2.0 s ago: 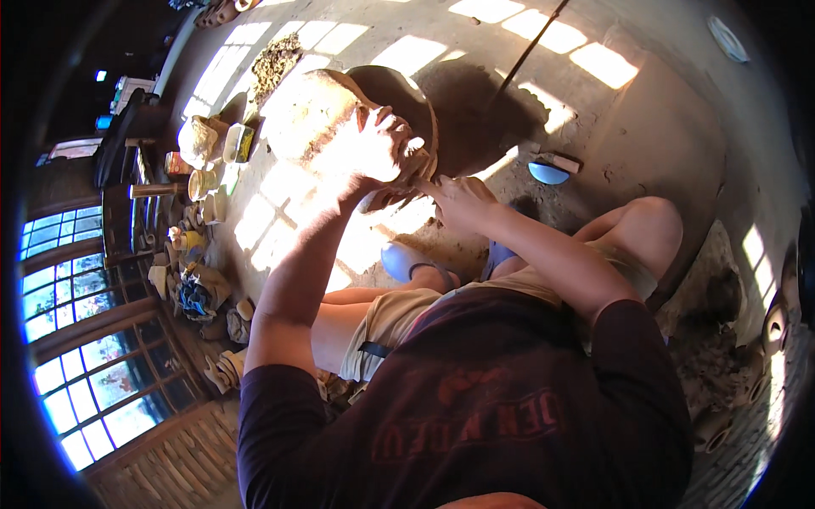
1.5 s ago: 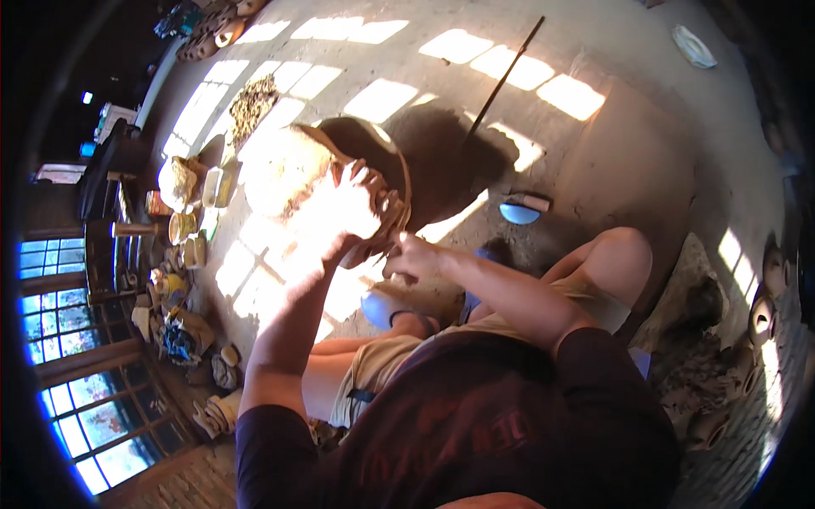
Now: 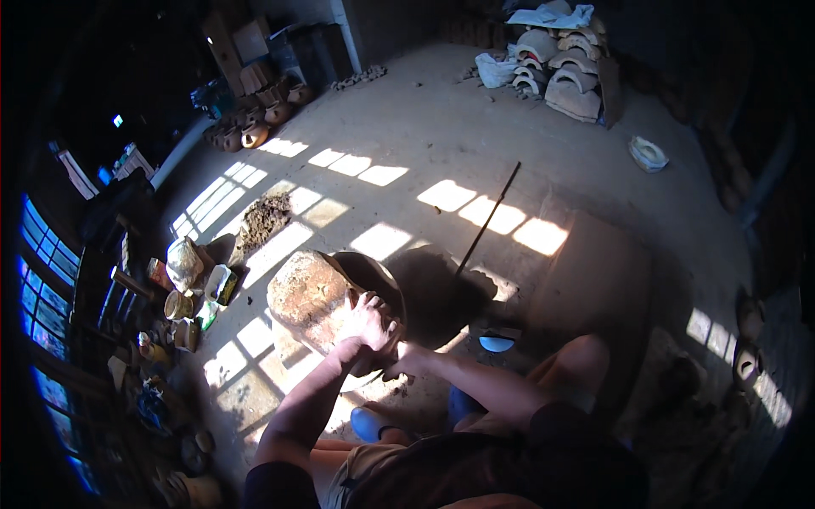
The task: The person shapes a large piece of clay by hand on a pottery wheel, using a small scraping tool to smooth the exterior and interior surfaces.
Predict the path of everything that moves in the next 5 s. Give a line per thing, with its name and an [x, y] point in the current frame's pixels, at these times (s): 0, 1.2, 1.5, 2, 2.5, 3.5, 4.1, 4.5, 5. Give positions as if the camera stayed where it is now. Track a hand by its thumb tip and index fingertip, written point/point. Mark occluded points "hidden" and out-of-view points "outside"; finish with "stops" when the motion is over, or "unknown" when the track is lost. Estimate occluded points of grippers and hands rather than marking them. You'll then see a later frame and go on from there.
stained plaster mold half: [316, 300] [315, 296] [316, 296] [311, 295] [311, 293] [336, 291] [323, 307] stops
wide-bladed scraper with wooden handle: [502, 332] [502, 332] [502, 332] [502, 332] [502, 332] [502, 332] [475, 323] [432, 295] [407, 318]
left hand: [395, 324]/[388, 313] [385, 321]/[375, 290] [385, 325]/[376, 294] [386, 327]/[376, 296] [388, 327]/[379, 296] [345, 344]/[331, 304] [325, 326]/[291, 326] [305, 325]/[303, 327] [311, 321]/[311, 330]
right hand: [388, 380]/[388, 363] [378, 383]/[377, 377] [380, 375]/[371, 363] [377, 385]/[377, 377] [378, 385]/[375, 375] [681, 353]/[695, 358] [494, 327]/[495, 320] [457, 313]/[460, 308] [437, 327]/[443, 329]

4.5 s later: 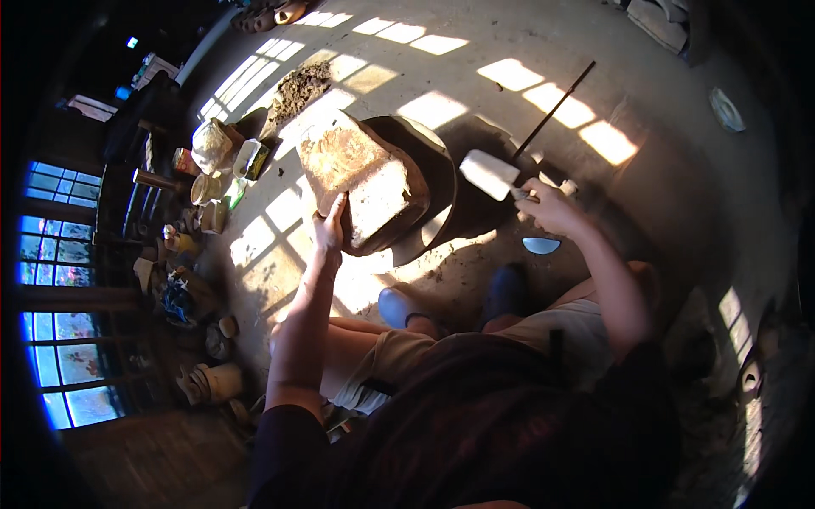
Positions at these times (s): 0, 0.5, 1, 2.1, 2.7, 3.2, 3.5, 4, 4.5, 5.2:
wide-bladed scraper with wooden handle: [497, 178] [471, 199] [470, 199] [464, 194] [456, 188] [457, 187] [445, 182] [499, 192] [524, 233] hidden
left hand: [342, 196]/[339, 199] [350, 193]/[349, 202] [356, 194]/[353, 213] [356, 195]/[350, 209] [356, 192]/[352, 207] [354, 193]/[353, 206] [352, 191]/[355, 199] [362, 194]/[351, 208] [334, 194]/[347, 190] [350, 209]/[350, 210]
right hand: [520, 205]/[523, 199] [499, 217]/[503, 221] [499, 215]/[506, 224] [490, 223]/[501, 220] [484, 203]/[498, 196] [488, 204]/[500, 205] [474, 185]/[488, 185] [525, 205]/[531, 212] [439, 141]/[445, 145] [382, 145]/[391, 141]

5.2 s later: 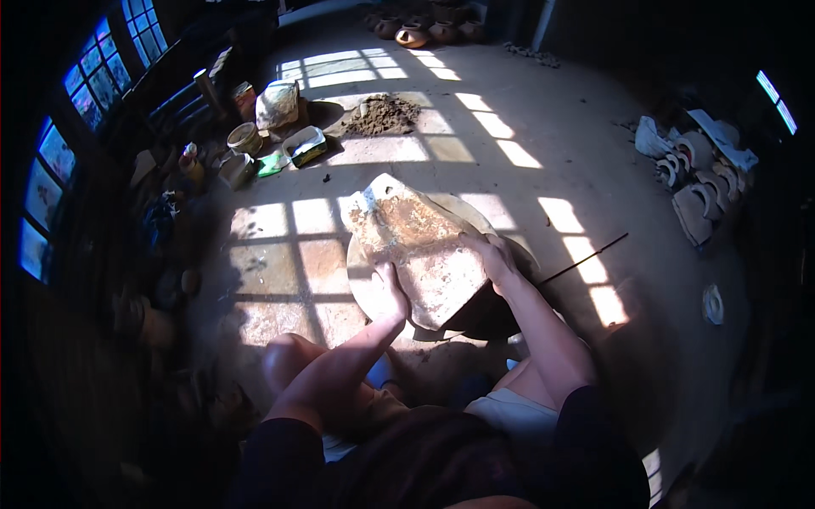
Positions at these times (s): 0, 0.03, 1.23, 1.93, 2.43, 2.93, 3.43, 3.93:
stained plaster mold half: [418, 248] [421, 247] [439, 248] [390, 282] [420, 261] [428, 257] [435, 259] [429, 249]
left hand: [388, 267]/[384, 266] [391, 267]/[383, 268] [421, 249]/[456, 243] [354, 284]/[362, 282] [386, 258]/[393, 259] [393, 251]/[377, 261] [405, 241]/[388, 256] [398, 227]/[403, 232]
right hand: [465, 238]/[464, 233] [467, 240]/[468, 231] [447, 281]/[476, 240] [442, 290]/[450, 289] [458, 276]/[463, 265] [461, 270]/[490, 264] [463, 260]/[472, 272] [467, 249]/[457, 252]

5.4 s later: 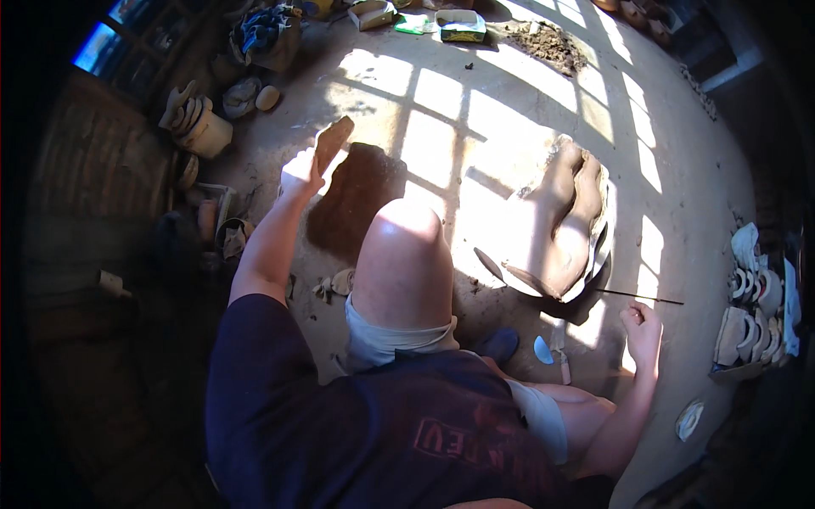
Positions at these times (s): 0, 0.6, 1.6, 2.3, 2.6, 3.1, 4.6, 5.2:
stained plaster mold half: [321, 150] [322, 179] [351, 184] stops
plaster mold half with clay figure of legs: [560, 223] [560, 223] [550, 216] [545, 208] [542, 203] [553, 218] [564, 234] [559, 226]
round pottery wheel: [499, 210] [499, 210] [499, 210] [563, 255] [529, 258] [525, 269] [527, 196] [509, 190]
small lump of soft clay: hidden hidden hidden hidden hidden outside [616, 402] [542, 313]
left hand: [321, 176]/[311, 159] [332, 203]/[331, 191] [509, 190]/[493, 201] [511, 172]/[507, 183] [497, 174]/[495, 208] [538, 232]/[524, 245] [556, 215]/[561, 200] [543, 313]/[517, 323]
right hand: [628, 315]/[633, 308] [635, 330]/[633, 339] [584, 246]/[571, 256] [620, 265]/[620, 266] [636, 435]/[636, 433] outside [608, 395]/[611, 392] [537, 322]/[545, 321]

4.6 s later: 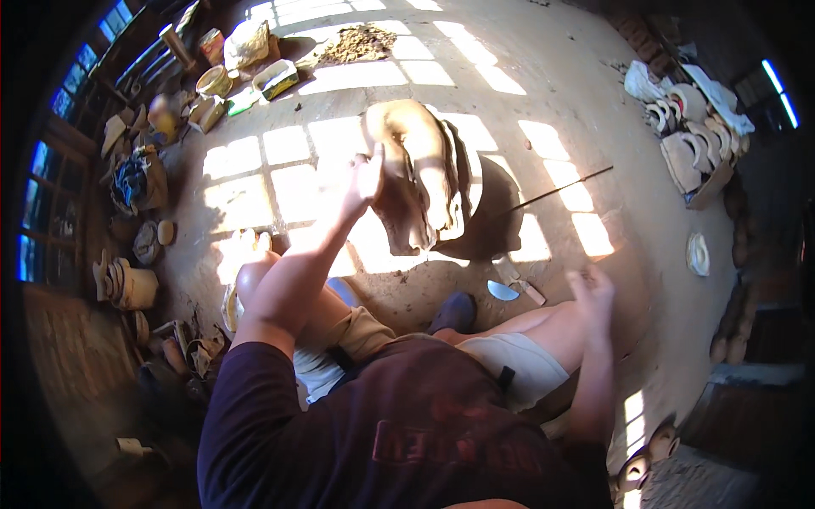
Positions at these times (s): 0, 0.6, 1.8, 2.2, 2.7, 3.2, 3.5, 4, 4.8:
plaster mold half with clay figure of legs: [413, 172] [395, 167] [381, 175] [385, 175] [385, 171] [390, 168] [392, 168] [385, 171] [406, 167]
round pottery wheel: [357, 165] [337, 171] [391, 226] [391, 222] [396, 226] [404, 230] [402, 228] [396, 227] [337, 169]
small lump of soft clay: [586, 274] [437, 246] [359, 221] [376, 217] [374, 214] [388, 222] hidden hidden [385, 226]
left hand: [390, 161]/[391, 148] [437, 245]/[427, 270] [368, 209]/[368, 207] [383, 206]/[381, 206] [377, 206]/[373, 205] [395, 219]/[392, 216] [334, 183]/[318, 174] [331, 208]/[342, 215] [387, 220]/[399, 245]
right hand: [571, 273]/[574, 269] [434, 255]/[443, 249] [386, 152]/[384, 150] [389, 149]/[379, 153] [405, 166]/[389, 166] [434, 177]/[429, 174] [420, 167]/[414, 173] [389, 179]/[387, 172] [390, 238]/[391, 230]

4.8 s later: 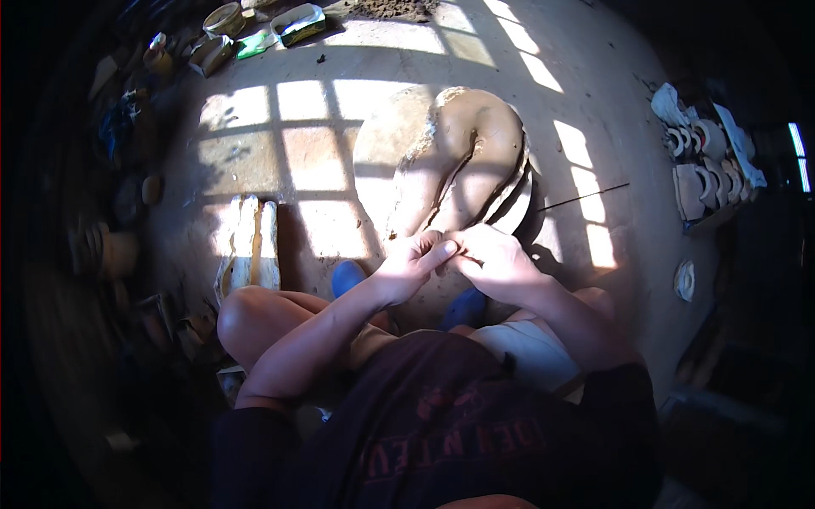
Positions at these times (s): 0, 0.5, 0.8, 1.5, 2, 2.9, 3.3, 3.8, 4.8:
small lump of soft clay: [448, 247] [393, 203] [405, 206] [424, 216] [420, 214] [472, 255] [400, 200] [354, 174] [356, 159]
left hand: [453, 243]/[456, 267] [405, 197]/[394, 192] [426, 200]/[414, 203] [440, 214]/[425, 211] [437, 212]/[425, 213] [475, 253]/[469, 264] [411, 199]/[397, 187] [374, 166]/[367, 171] [378, 152]/[364, 162]
right hand: [455, 264]/[457, 255] [490, 154]/[489, 153] [479, 142]/[477, 140] [480, 183]/[479, 184] [488, 225]/[487, 220] [485, 267]/[484, 261] [496, 254]/[496, 246] [497, 270]/[498, 262] [543, 197]/[541, 193]

